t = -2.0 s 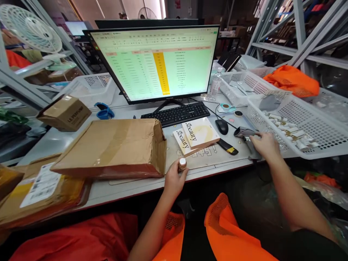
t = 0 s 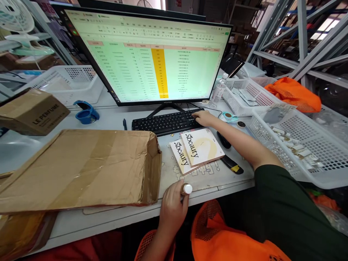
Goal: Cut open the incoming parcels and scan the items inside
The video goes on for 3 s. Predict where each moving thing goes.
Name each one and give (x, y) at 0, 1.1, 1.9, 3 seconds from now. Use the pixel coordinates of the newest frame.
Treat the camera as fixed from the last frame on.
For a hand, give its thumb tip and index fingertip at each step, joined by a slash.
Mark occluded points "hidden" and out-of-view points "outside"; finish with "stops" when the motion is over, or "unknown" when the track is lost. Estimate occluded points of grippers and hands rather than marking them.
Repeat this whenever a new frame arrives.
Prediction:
small bottle with white cap: (186, 190) (188, 189) (188, 188) (197, 179)
left hand: (185, 190)/(184, 180) (186, 190)/(184, 181) (186, 191)/(183, 181) (199, 187)/(196, 172)
right hand: (196, 119)/(190, 116) (192, 126)/(190, 127) (191, 125)/(190, 127) (204, 151)/(198, 142)

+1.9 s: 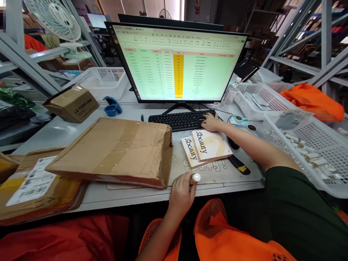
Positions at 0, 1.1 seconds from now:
small bottle with white cap: (195, 178) (205, 171)
left hand: (193, 180)/(192, 172) (206, 178)/(204, 165)
right hand: (202, 124)/(200, 126) (213, 146)/(208, 138)

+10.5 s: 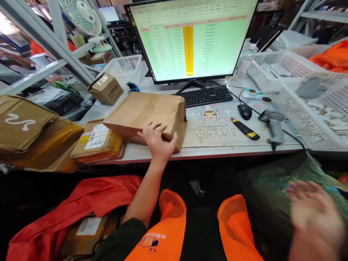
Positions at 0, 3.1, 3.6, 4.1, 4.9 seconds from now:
large brown cardboard box: (150, 118) hidden hidden (166, 134) (189, 119)
black and yellow utility knife: (245, 129) (245, 129) (245, 129) (240, 128) (214, 141)
right hand: (269, 179)/(258, 167) (214, 101)/(215, 97) (217, 102)/(219, 100) (240, 130)/(244, 126) (226, 146)/(222, 133)

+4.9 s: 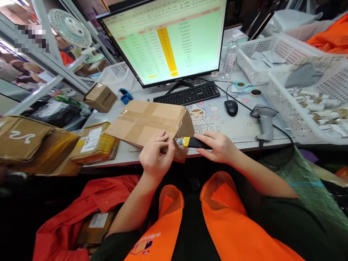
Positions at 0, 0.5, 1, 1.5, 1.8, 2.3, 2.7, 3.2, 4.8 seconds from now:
large brown cardboard box: (152, 127) (147, 123) (114, 138) (125, 137) (133, 129) (130, 128) (129, 129) (145, 130) (158, 127)
black and yellow utility knife: (193, 142) (199, 121) (218, 128) (210, 142) (182, 152) (168, 139) (208, 115) (165, 111) (218, 117)
left hand: (170, 140)/(168, 142) (166, 145)/(164, 146) (109, 161)/(103, 158) (76, 158)/(61, 161) (92, 138)/(92, 132) (148, 144)/(145, 139) (151, 144)/(148, 140) (139, 144)/(126, 133) (157, 116)/(162, 100)
right hand: (197, 149)/(193, 136) (207, 123)/(203, 113) (217, 132)/(215, 124) (208, 147)/(205, 138) (184, 157)/(179, 145) (172, 146)/(167, 135) (203, 119)/(204, 110) (167, 115)/(163, 110) (213, 113)/(215, 118)

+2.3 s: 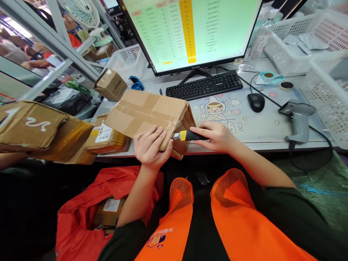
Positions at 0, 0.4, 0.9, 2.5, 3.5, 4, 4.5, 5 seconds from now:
large brown cardboard box: (151, 121) (152, 122) (166, 123) (178, 121) (176, 117) (172, 118) (170, 126) (158, 118)
black and yellow utility knife: (190, 135) (236, 109) (200, 102) (245, 112) (258, 116) (258, 116) (258, 116) hidden
left hand: (169, 140)/(168, 133) (174, 140)/(173, 136) (158, 138)/(146, 126) (180, 108)/(184, 89) (180, 110)/(192, 89) (182, 69)/(169, 73) (177, 75)/(179, 64) (118, 121)/(111, 128)
right hand: (194, 143)/(188, 131) (231, 114)/(231, 104) (205, 108)/(194, 102) (241, 107)/(241, 113) (216, 125)/(220, 128) (218, 161)/(223, 167) (234, 162)/(226, 167) (207, 112)/(211, 123)

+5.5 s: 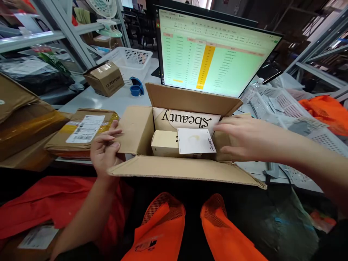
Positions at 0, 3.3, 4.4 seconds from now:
large brown cardboard box: (182, 138) (208, 147) (205, 150)
large cream Sbeauty pouch: (185, 120) (185, 120) (191, 132)
left hand: (123, 142)/(114, 144) (174, 192)/(200, 183) (193, 199)/(204, 183)
right hand: (221, 149)/(212, 136) outside/(298, 143) (196, 136)/(199, 122)

